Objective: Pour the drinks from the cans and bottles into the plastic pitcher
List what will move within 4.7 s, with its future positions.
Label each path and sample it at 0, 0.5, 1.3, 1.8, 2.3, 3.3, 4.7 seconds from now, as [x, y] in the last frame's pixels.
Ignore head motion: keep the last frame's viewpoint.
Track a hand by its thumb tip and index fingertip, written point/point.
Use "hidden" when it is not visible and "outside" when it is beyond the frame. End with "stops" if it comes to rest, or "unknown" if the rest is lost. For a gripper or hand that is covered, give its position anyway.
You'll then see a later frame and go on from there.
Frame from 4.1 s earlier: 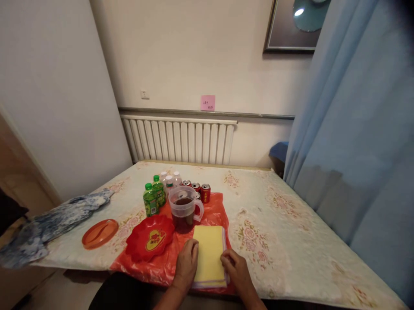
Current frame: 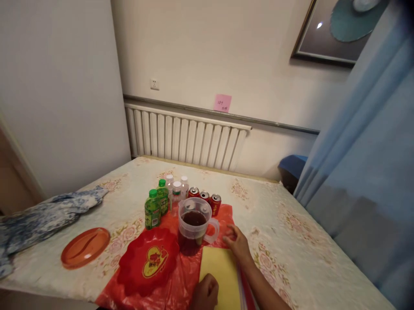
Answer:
red soda can with black rim: hidden hidden [235, 229] [233, 285] outside outside outside

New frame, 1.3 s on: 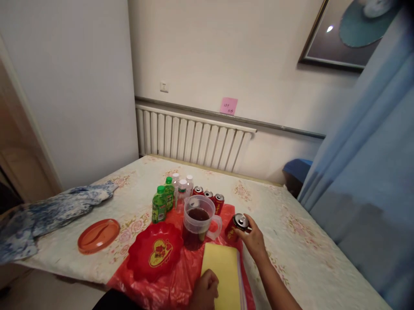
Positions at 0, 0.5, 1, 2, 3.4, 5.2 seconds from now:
red soda can with black rim: [237, 226] [234, 276] [227, 299] [227, 309] [210, 298] [163, 221]
left hand: [218, 282]/[217, 285] [221, 303]/[217, 258] outside/[230, 274] outside/[224, 280] outside/[208, 273] [162, 231]/[163, 214]
right hand: [237, 229]/[242, 214] [241, 287]/[239, 249] outside/[229, 269] outside/[237, 298] [243, 301]/[237, 291] unknown

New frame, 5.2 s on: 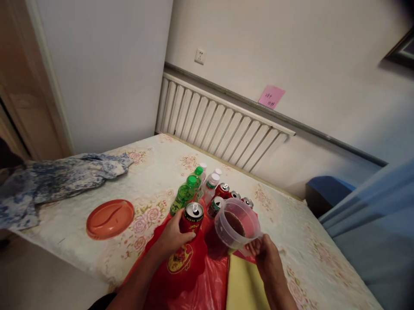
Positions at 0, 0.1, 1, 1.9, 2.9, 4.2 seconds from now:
clear plastic pitcher: hidden hidden [237, 236] [230, 243] [227, 245] [226, 246]
left hand: [192, 232]/[191, 209] [192, 233]/[192, 210] [190, 235]/[192, 210] [190, 238]/[192, 210] stops

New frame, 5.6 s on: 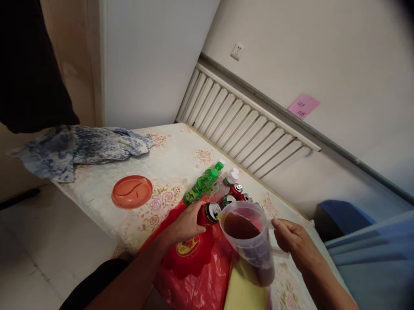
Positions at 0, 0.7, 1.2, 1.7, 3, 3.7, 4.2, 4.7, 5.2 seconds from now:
red soda can with black rim: [208, 214] [208, 214] [209, 215] [208, 215] [208, 215] [208, 212] [208, 212] [207, 219] [235, 277]
clear plastic pitcher: [249, 241] [249, 241] [249, 242] [248, 242] [247, 242] [248, 231] [247, 233] [249, 235] [249, 231]
left hand: [202, 227]/[210, 204] [202, 227]/[210, 205] [202, 228]/[209, 204] [201, 228]/[209, 204] [203, 228]/[210, 205] [203, 225]/[208, 201] [204, 225]/[208, 200] [203, 234]/[208, 208] [230, 302]/[233, 257]
right hand: [270, 218]/[284, 237] [269, 218]/[284, 237] [269, 218]/[284, 238] [269, 218]/[283, 237] [271, 220]/[284, 241] [285, 234]/[284, 254] [283, 243]/[279, 258] [298, 258]/[283, 254] outside/[260, 290]

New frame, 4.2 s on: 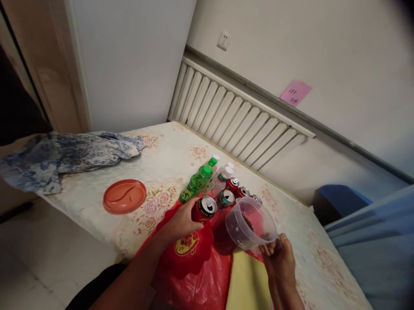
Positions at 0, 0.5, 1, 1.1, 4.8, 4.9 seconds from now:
red soda can with black rim: [204, 210] [202, 217] [230, 270] [243, 287] [280, 229] [280, 230]
left hand: [200, 224]/[203, 198] [200, 233]/[203, 206] [229, 298]/[231, 253] outside/[244, 266] unknown
right hand: [280, 233]/[277, 249] [295, 247]/[281, 245] outside/[259, 282] outside/[259, 284] [280, 230]/[285, 225] [281, 232]/[285, 226]

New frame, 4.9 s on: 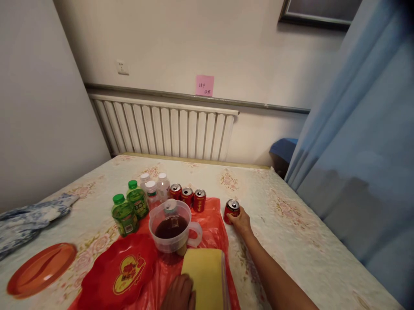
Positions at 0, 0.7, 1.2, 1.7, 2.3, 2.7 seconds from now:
right hand: [228, 214]/[234, 206] [230, 219]/[236, 210] [234, 230]/[236, 220] [241, 234]/[244, 223] [246, 236]/[249, 226] [250, 243]/[254, 232]

